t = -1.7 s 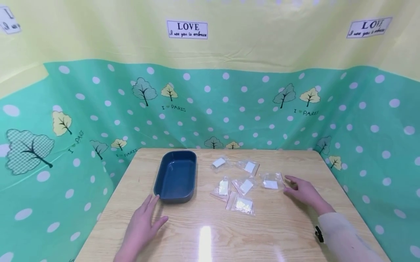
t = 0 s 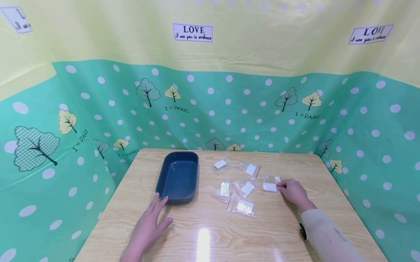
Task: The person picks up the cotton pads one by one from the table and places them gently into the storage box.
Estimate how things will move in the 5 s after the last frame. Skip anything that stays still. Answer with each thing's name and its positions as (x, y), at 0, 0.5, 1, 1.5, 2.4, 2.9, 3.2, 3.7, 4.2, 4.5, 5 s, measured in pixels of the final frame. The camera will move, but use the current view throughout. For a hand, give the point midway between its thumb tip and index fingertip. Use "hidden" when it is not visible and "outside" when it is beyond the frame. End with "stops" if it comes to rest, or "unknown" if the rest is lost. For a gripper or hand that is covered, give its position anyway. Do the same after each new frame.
cotton pad in clear bag: (270, 185) (270, 185) (271, 186) (272, 185) (269, 179) (254, 178) (249, 179) (235, 180) (214, 180) (197, 181) (176, 189)
right hand: (278, 190) (278, 189) (280, 188) (284, 184) (282, 179) (266, 178) (261, 179) (247, 177) (223, 176) (207, 176) (192, 178)

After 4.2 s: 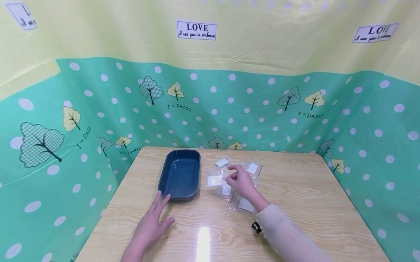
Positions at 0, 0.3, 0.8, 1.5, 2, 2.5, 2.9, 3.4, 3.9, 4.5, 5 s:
cotton pad in clear bag: (217, 178) (202, 179) (185, 183) stops
cotton pad in clear bag: (243, 205) (243, 205) (243, 205) (243, 205) (243, 205) (243, 205) (242, 199) (243, 198) (247, 196) (248, 185) (248, 185)
right hand: (226, 174) (209, 175) (194, 176) (200, 181) (220, 177) (240, 188) (237, 202) (240, 200) (244, 195) (250, 182) (250, 183)

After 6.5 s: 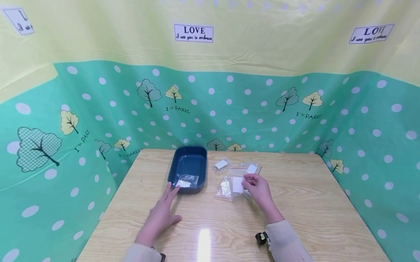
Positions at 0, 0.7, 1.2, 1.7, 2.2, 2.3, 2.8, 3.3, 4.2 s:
cotton pad in clear bag: (238, 183) (221, 172) (205, 168) (201, 172) stops
right hand: (242, 180) (223, 171) (208, 167) (203, 168) (202, 171) (203, 171) (217, 191) (226, 200) (228, 200)

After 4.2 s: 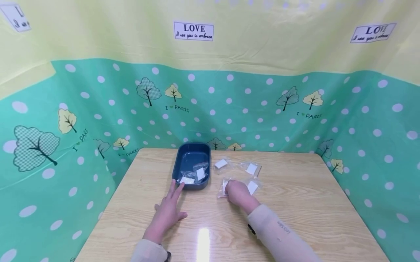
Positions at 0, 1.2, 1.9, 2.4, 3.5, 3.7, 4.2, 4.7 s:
cotton pad in clear bag: (224, 188) (225, 189) (225, 190) (228, 173) (203, 166) (202, 167) (199, 172) (198, 174)
right hand: (228, 199) (229, 199) (228, 199) (222, 181) (197, 173) (196, 174) (199, 176) (213, 174)

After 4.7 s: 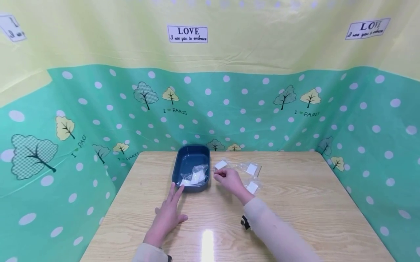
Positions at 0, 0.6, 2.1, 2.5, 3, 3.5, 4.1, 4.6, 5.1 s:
cotton pad in clear bag: (251, 188) (247, 188) (248, 187) (248, 187) (249, 187) (249, 187) (249, 187) (240, 176) (219, 166)
right hand: (212, 176) (247, 186) (249, 192) (250, 192) (250, 192) (249, 192) (250, 192) (236, 182) (211, 171)

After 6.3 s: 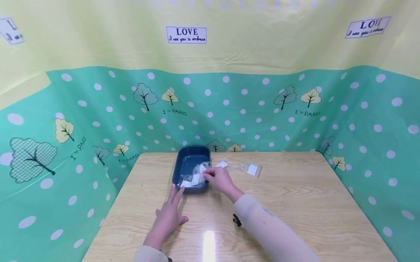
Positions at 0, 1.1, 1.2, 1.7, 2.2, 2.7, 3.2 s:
cotton pad in clear bag: (223, 164) (223, 164) (223, 164) (223, 164) (223, 164) (223, 160) (227, 180)
right hand: (200, 175) (206, 175) (208, 175) (208, 184) (210, 177) (216, 172) (225, 186)

